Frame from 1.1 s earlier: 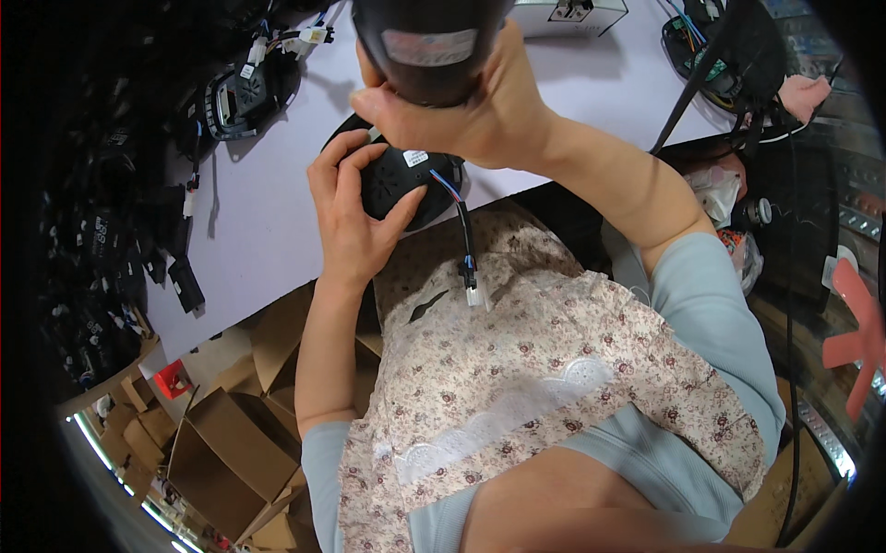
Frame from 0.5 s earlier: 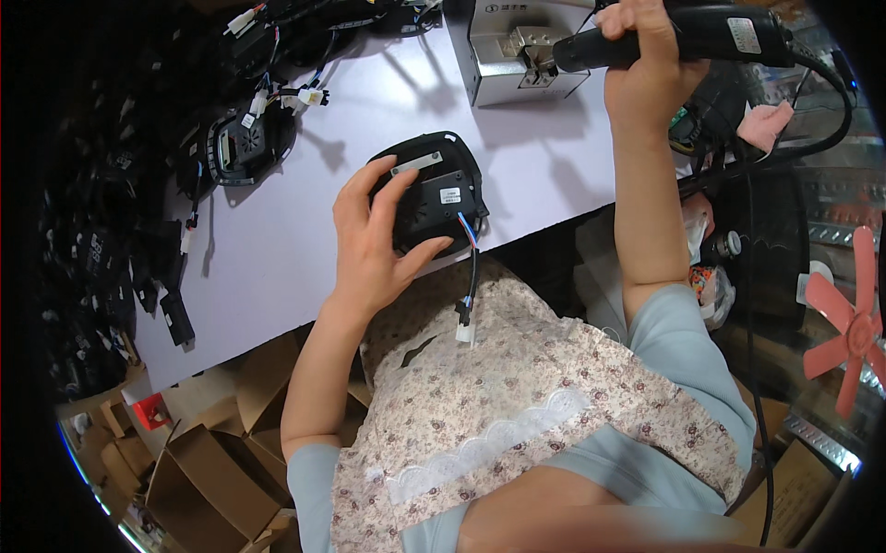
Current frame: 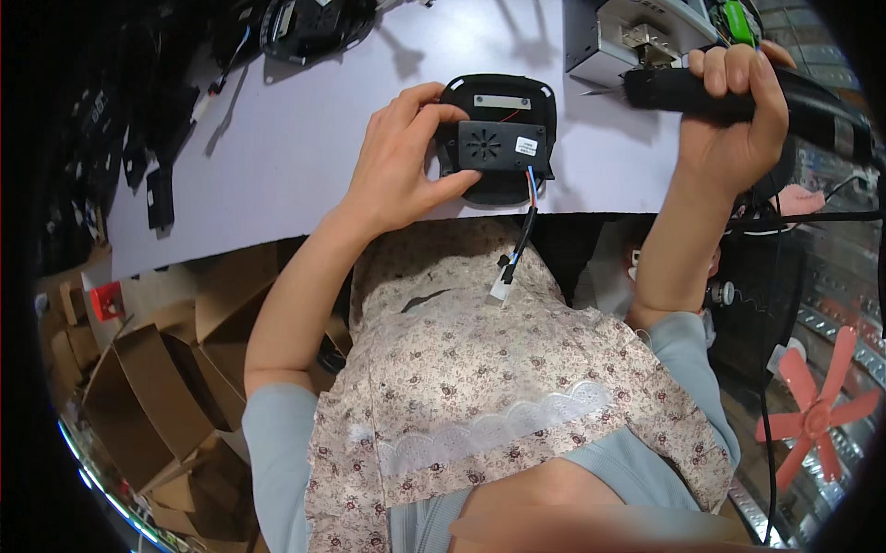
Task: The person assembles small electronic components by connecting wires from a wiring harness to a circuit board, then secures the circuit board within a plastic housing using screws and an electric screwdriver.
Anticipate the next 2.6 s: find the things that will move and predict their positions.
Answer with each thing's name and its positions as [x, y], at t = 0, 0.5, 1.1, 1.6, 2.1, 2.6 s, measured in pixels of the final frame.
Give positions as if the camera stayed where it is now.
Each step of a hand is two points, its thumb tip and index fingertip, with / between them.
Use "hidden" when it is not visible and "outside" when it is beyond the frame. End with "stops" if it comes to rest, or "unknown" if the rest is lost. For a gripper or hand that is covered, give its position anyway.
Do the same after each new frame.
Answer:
black electric screwdriver: [748, 100] [587, 49] [621, 55] [773, 112] [759, 64] [763, 143]
black plastic housing with wired module: [497, 140] [490, 147] [457, 142] [295, 345] hidden hidden
black plastic housing with wired module: [316, 24] [316, 24] [316, 24] [316, 24] [316, 24] [372, 81]
left hand: [462, 175]/[458, 117] [474, 175]/[463, 116] [433, 187]/[411, 131] [287, 355]/[284, 363] [311, 156]/[305, 138] [384, 121]/[365, 71]
right hand: [765, 72]/[760, 51] [469, 74]/[490, 35] [508, 28]/[485, 26] [767, 73]/[786, 76] [719, 22]/[734, 13] [780, 132]/[783, 97]

